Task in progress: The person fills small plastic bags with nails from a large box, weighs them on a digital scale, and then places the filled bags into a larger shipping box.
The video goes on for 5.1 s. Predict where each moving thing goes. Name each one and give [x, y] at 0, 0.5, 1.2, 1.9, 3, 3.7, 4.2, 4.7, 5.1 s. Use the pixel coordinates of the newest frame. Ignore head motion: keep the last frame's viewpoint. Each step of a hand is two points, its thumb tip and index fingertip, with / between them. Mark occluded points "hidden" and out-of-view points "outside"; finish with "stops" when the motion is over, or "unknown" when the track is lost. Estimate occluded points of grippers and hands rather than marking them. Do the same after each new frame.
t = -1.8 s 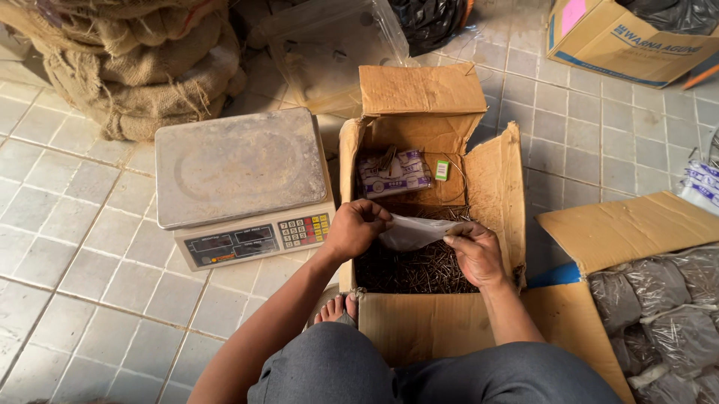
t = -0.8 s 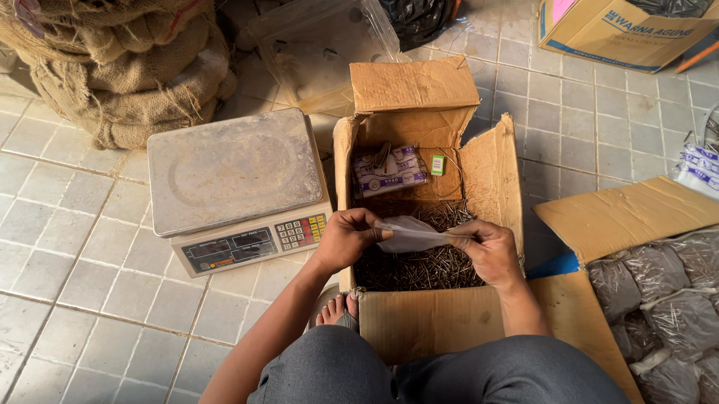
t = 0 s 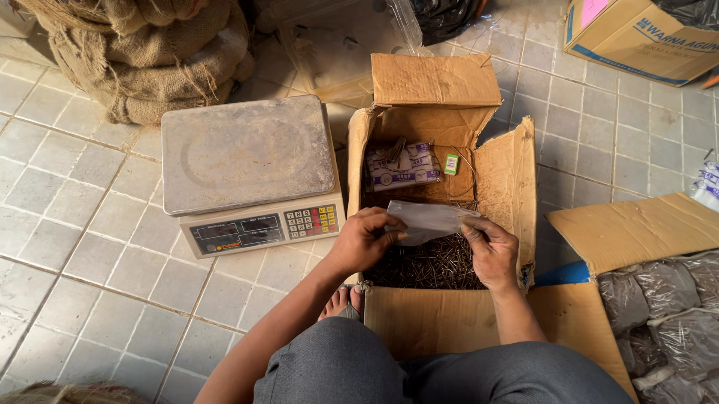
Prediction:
small clear plastic bag of nails: [427, 222] [420, 227] [414, 233] [414, 235] [454, 226] [478, 254] [473, 255] [469, 254] [465, 259]
left hand: [407, 234]/[405, 226] [391, 226]/[395, 220] [389, 223]/[388, 223] [385, 237]/[387, 234] [425, 197]/[441, 195] [454, 256]/[453, 247] [447, 263]/[451, 249] [449, 257]/[446, 255] [439, 257]/[440, 250]
right hand: [466, 226]/[464, 222] [455, 230]/[455, 227] [437, 249]/[438, 246] [451, 243]/[446, 240] [502, 221]/[504, 219] [508, 274]/[507, 261] [495, 274]/[495, 266] [502, 278]/[502, 273] [497, 275]/[502, 267]

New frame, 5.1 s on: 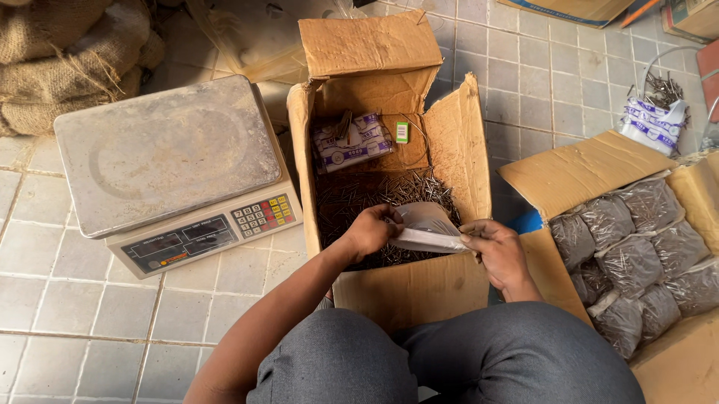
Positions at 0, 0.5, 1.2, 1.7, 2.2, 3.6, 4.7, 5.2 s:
small clear plastic bag of nails: [427, 227] [435, 224] [425, 222] [424, 224] [422, 227] [387, 217] [381, 210] [385, 196]
left hand: [402, 228]/[402, 222] [414, 249]/[425, 238] [417, 238]/[416, 231] [403, 235]/[407, 231] [408, 240]/[404, 235] [365, 229]/[372, 232] [360, 229]/[369, 229] [364, 198]/[373, 199]
right hand: [459, 237]/[463, 228] [455, 236]/[459, 226] [448, 241]/[440, 240] [448, 237]/[443, 236] [446, 242]/[442, 242] [407, 227]/[404, 231] [398, 231]/[394, 231] [402, 196]/[401, 198]

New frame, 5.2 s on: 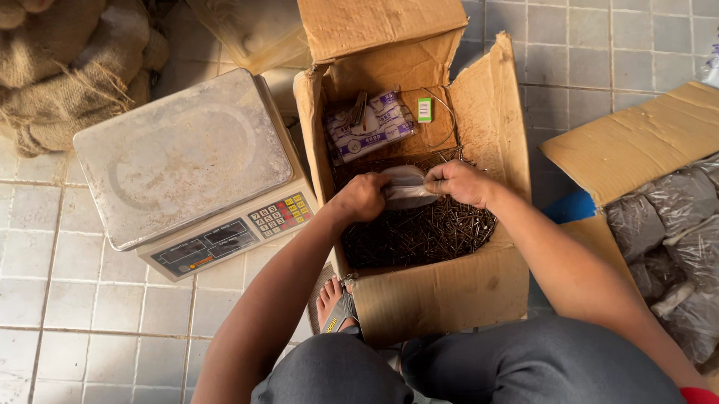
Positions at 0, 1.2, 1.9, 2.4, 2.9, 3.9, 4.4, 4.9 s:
small clear plastic bag of nails: [406, 187] [396, 162] [397, 170] [398, 172] [397, 172] [393, 173] [394, 180] [403, 175]
left hand: [383, 192]/[393, 191] [379, 146]/[381, 155] [384, 155]/[381, 158] [384, 159]/[382, 159] [384, 160]/[380, 162] [373, 167]/[373, 169] [361, 184]/[362, 191] [386, 191]/[391, 177]
right hand: [424, 186]/[423, 189] [413, 147]/[412, 149] [412, 157]/[417, 161] [413, 159]/[417, 163] [413, 159]/[416, 163] [413, 164]/[414, 168] [418, 175]/[421, 170] [416, 176]/[416, 171]

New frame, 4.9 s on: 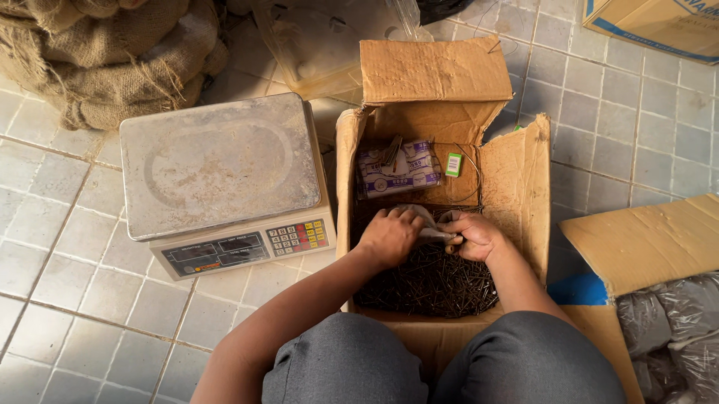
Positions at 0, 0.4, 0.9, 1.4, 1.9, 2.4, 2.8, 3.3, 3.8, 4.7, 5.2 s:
small clear plastic bag of nails: [427, 223] [419, 221] [418, 224] [413, 225] [414, 225] [415, 224] [413, 228] [417, 226] [418, 221] [426, 229] [427, 230]
left hand: [409, 236]/[417, 223] [406, 228]/[414, 224] [399, 231]/[399, 226] [389, 225]/[386, 225] [388, 224]/[386, 222] [382, 223]/[384, 222] [385, 226]/[370, 220] [393, 229]/[396, 229] [392, 225]/[395, 225] [396, 226]/[405, 228] [403, 231]/[405, 230]
right hand: [439, 226]/[439, 221] [427, 245]/[428, 233] [433, 235]/[434, 234] [432, 232]/[434, 234] [429, 231]/[432, 234] [435, 233]/[438, 234] [432, 235]/[439, 230] [433, 234]/[442, 228] [432, 244]/[430, 233] [450, 238]/[447, 238] [444, 238]/[443, 241]

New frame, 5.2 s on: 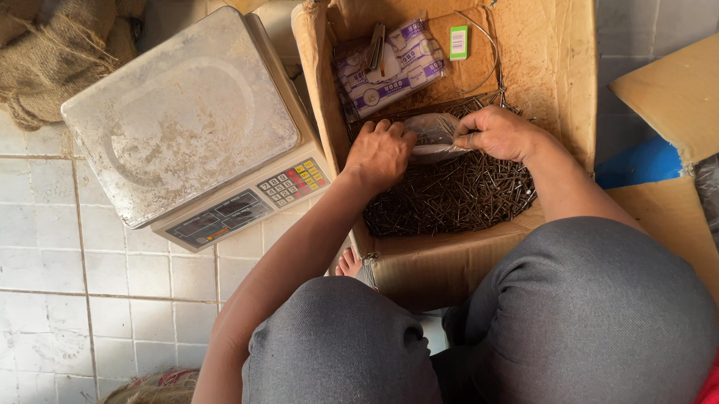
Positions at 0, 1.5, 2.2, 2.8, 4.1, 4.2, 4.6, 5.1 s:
left hand: [402, 146]/[405, 145] [402, 141]/[397, 150] [413, 150]/[422, 144] [408, 146]/[419, 139] [422, 142]/[421, 137] [422, 144]/[420, 140] [415, 148]/[418, 147] [423, 151]/[419, 148]
right hand: [454, 141]/[454, 145] [462, 135]/[465, 140] [460, 139]/[466, 147] [446, 146]/[446, 144] [447, 142]/[446, 138] [447, 145]/[446, 141] [454, 115]/[445, 116] [393, 65]/[386, 55]

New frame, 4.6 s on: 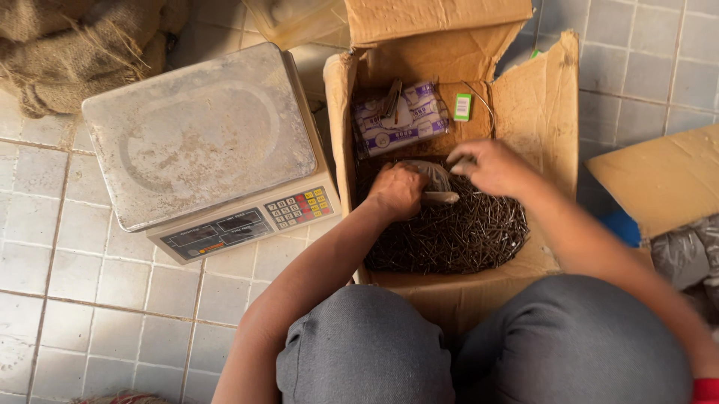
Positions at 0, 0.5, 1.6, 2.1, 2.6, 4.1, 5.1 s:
small metal stapler: [392, 99] hidden [472, 155] [457, 176] [447, 194] [456, 176] [457, 177]
left hand: [417, 191]/[419, 191] [423, 195]/[419, 192] [420, 187]/[417, 180] [423, 183]/[421, 180] stops
right hand: [458, 168]/[449, 168] [404, 116]/[398, 107] [470, 182]/[484, 159] [466, 191]/[456, 176] [448, 191]/[449, 188] [447, 188]/[458, 185] [444, 192]/[449, 177]

